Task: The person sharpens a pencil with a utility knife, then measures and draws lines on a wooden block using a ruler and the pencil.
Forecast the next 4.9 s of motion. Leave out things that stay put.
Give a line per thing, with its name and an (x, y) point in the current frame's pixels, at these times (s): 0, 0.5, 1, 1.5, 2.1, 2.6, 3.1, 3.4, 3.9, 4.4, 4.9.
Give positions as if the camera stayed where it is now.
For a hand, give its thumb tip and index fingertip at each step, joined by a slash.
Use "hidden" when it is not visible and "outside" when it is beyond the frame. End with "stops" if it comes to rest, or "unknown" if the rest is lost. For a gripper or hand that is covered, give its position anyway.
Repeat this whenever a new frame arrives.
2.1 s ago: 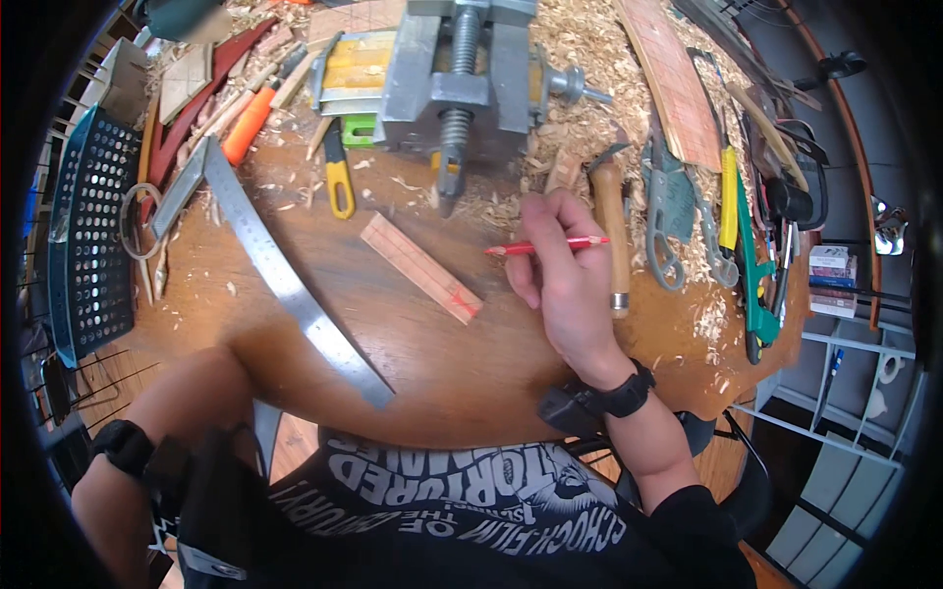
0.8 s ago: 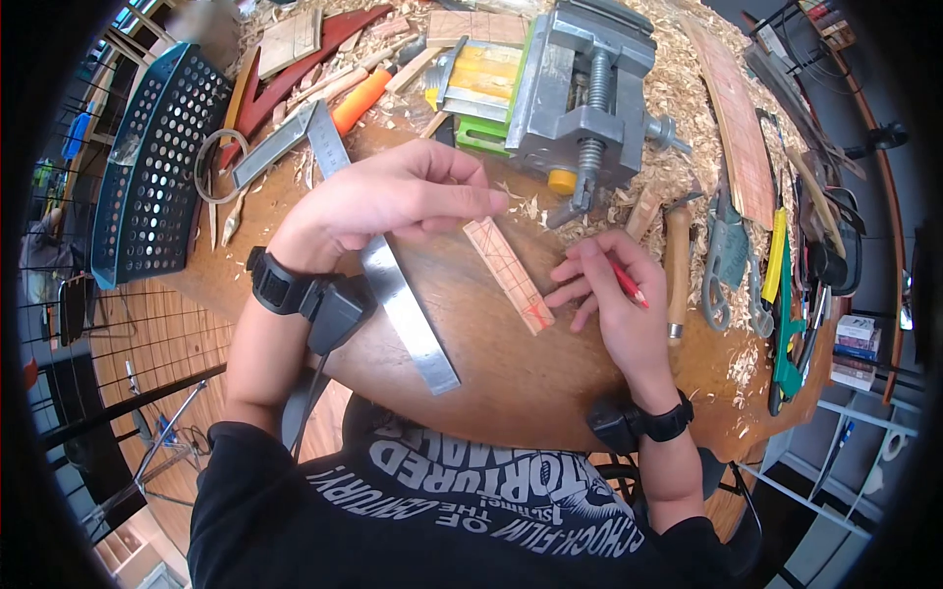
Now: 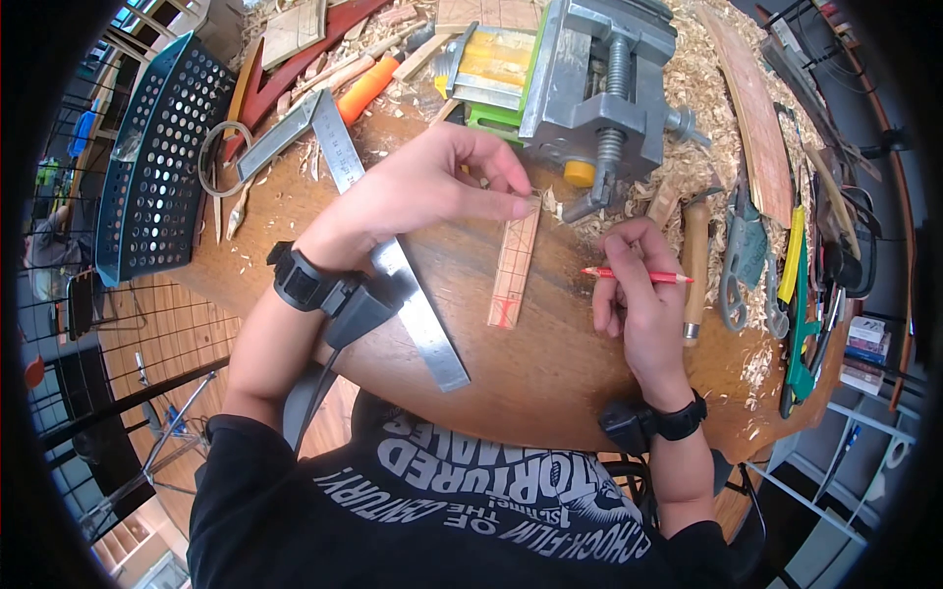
red pencil: (638, 275) (620, 290) (613, 299) (607, 302) (614, 290) (613, 294) (613, 296) (614, 307) (616, 299) (613, 304) (618, 292)
left hand: (526, 212)/(524, 194) (525, 219)/(523, 192) (528, 224)/(516, 199) (531, 228)/(516, 204) (533, 226)/(517, 205) (533, 229)/(516, 206) (532, 228)/(518, 207) (533, 229)/(519, 206) (535, 231)/(520, 208) (536, 234)/(527, 210) (541, 227)/(537, 207)
right hand: (617, 233)/(598, 254) (588, 253)/(605, 283) (581, 263)/(607, 290) (573, 273)/(610, 289) (603, 251)/(611, 277) (595, 252)/(608, 282) (599, 248)/(603, 286) (600, 256)/(596, 303) (603, 252)/(593, 285) (597, 257)/(597, 293) (604, 264)/(578, 290)

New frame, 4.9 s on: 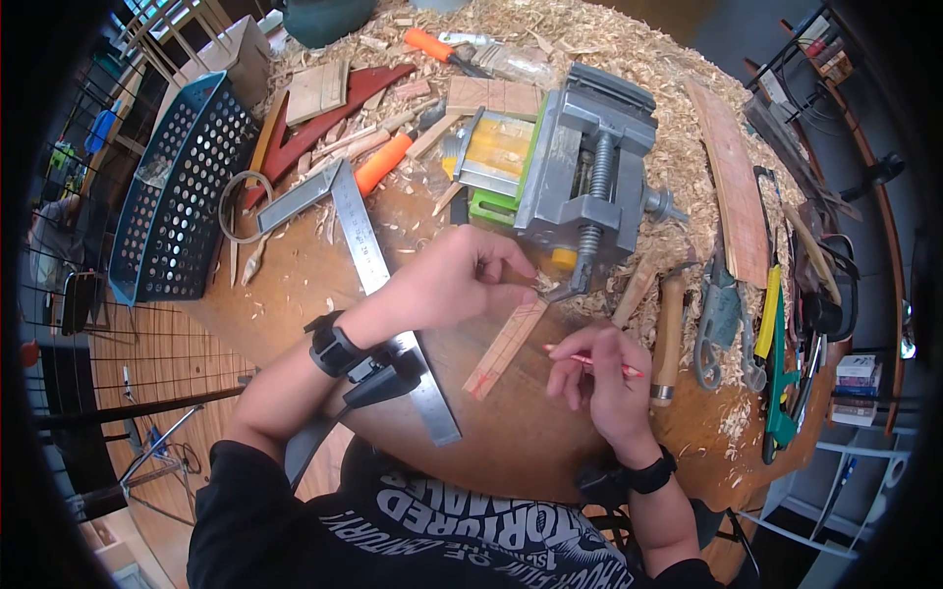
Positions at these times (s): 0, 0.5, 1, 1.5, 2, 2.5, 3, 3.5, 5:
marked wooden block: (505, 348) (503, 344) (508, 363) (528, 351) (531, 351) (540, 352) (553, 361) (554, 366) (555, 371)
red pencil: (594, 361) (540, 378) (533, 374) (568, 351) (613, 358) (593, 368) stops
left hand: (530, 304)/(527, 285) (524, 257)/(510, 267) (527, 262)/(510, 274) (505, 319)/(512, 301) (485, 359)/(504, 321) (492, 353)/(508, 328) (512, 367)/(519, 348) (513, 371)/(519, 346) (515, 377)/(515, 355)
right hand: (581, 337)/(560, 359) (519, 381)/(504, 365) (520, 382)/(508, 365) (534, 366)/(542, 337) (611, 323)/(592, 330) (566, 340)/(598, 356) (561, 341)/(595, 358) (565, 337)/(597, 356) (565, 342)/(590, 367)

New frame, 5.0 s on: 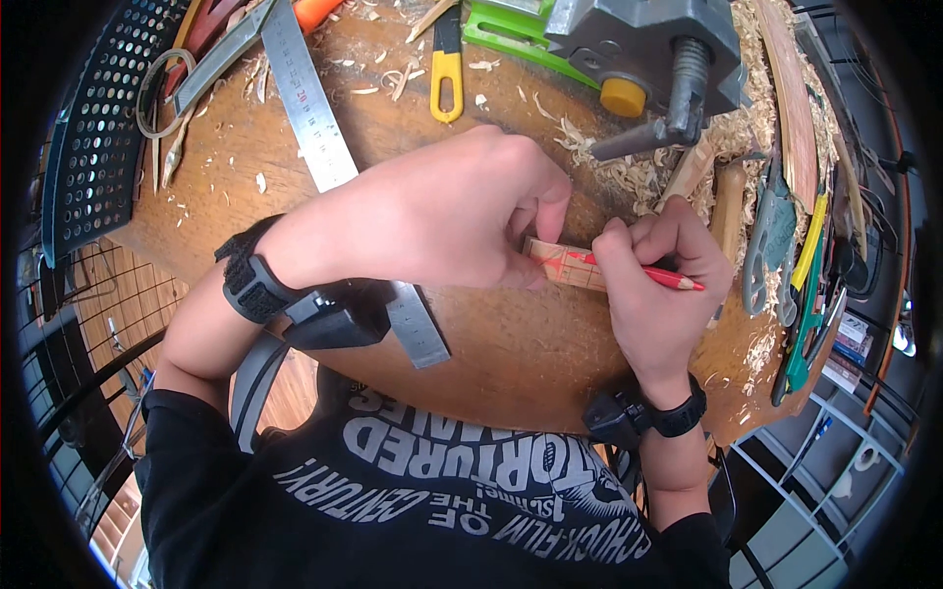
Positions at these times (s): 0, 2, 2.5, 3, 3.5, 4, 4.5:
red pencil: (637, 271) (630, 271) (632, 270) (631, 269) (658, 282) (679, 269) (667, 268)
left hand: (531, 276)/(532, 242) (532, 275)/(536, 241) (533, 275)/(537, 242) (531, 277)/(535, 243) (531, 272)/(536, 242) (531, 272)/(529, 235) (522, 283)/(513, 250)
right hand: (608, 228)/(643, 270) (602, 229)/(638, 271) (602, 229)/(639, 269) (603, 227)/(639, 270) (607, 225)/(662, 258) (712, 198)/(674, 244) (710, 197)/(632, 260)

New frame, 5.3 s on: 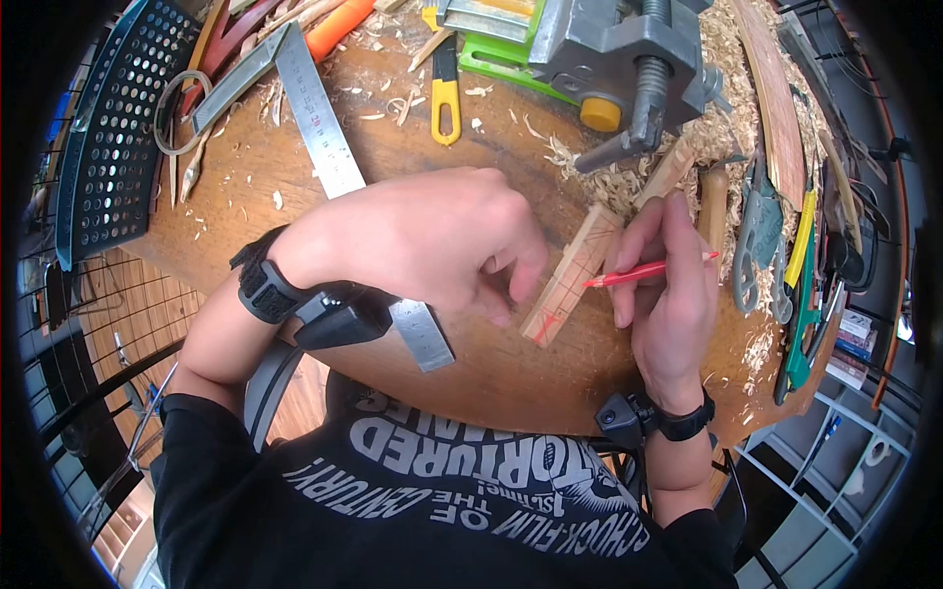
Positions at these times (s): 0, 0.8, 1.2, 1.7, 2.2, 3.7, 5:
marked wooden block: (570, 275) (560, 275) (541, 274) (537, 276) (530, 257) (522, 267) (534, 259)
red pencil: (651, 269) (647, 265) (643, 272) (628, 280) (621, 285) (582, 293) (603, 294)
left hand: (499, 314)/(512, 292) (522, 265)/(555, 219) (512, 270)/(572, 234) (508, 272)/(560, 253) (502, 243)/(551, 226) (499, 267)/(547, 247) (514, 257)/(567, 241)
right hand: (690, 193)/(626, 260) (664, 195)/(625, 261) (653, 202)/(620, 267) (613, 214)/(598, 269) (612, 217)/(588, 262) (516, 266)/(561, 283) (553, 261)/(598, 291)

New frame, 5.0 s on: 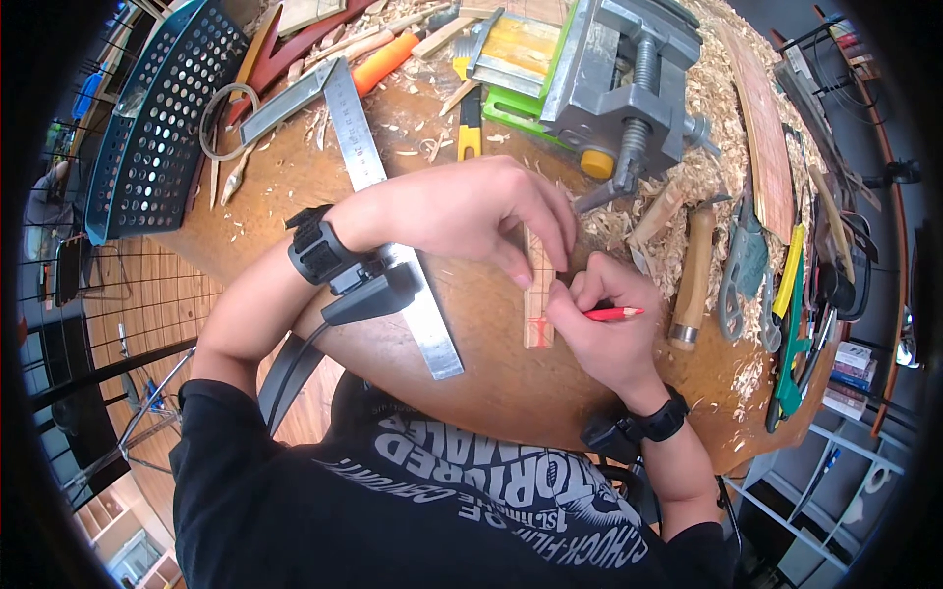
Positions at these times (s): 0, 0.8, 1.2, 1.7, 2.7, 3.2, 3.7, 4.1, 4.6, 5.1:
red pencil: (595, 315) (593, 314) (593, 316) (592, 315) (587, 315) (587, 315) (589, 315) (623, 302) (649, 289) (629, 302)
right hand: (553, 286)/(591, 312) (548, 285)/(585, 308) (554, 287)/(587, 314) (552, 290)/(584, 310) (547, 283)/(581, 313) (548, 285)/(580, 312) (546, 287)/(579, 312) (586, 260)/(612, 293) (590, 263)/(597, 267) (583, 301)/(602, 267)

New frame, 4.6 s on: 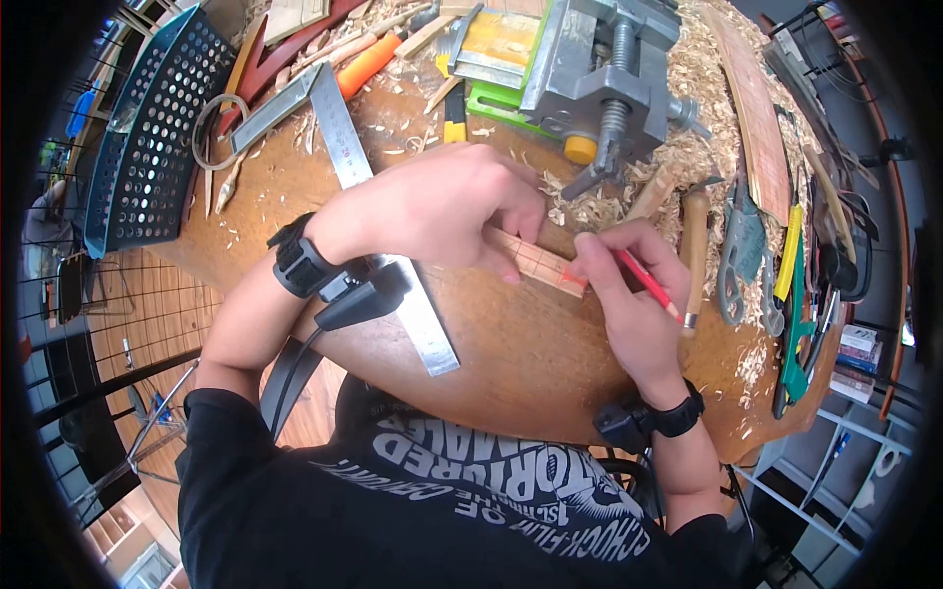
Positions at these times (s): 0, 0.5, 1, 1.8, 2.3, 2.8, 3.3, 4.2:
marked wooden block: (530, 261) (523, 266) (506, 279) (488, 299) (473, 316) (468, 314) (472, 314) (491, 321)
red pencil: (641, 274) (622, 288) (597, 302) (584, 315) (569, 327) (571, 320) (571, 321) (588, 327)
steel try square ruler: (367, 208) (367, 208) (370, 215) (435, 257) (469, 256) (477, 260) (479, 261) (495, 258)
left hand: (506, 270)/(518, 235) (436, 295)/(476, 235) (368, 222)/(336, 200) (447, 277)/(431, 245) (484, 281)/(464, 248) (486, 282)/(461, 250) (484, 282)/(463, 250) (502, 292)/(480, 262)
right hand: (579, 250)/(587, 254) (575, 289)/(592, 253) (558, 297)/(570, 271) (539, 309)/(547, 284) (522, 321)/(525, 297) (519, 326)/(524, 292) (519, 326)/(523, 292) (540, 328)/(543, 301)

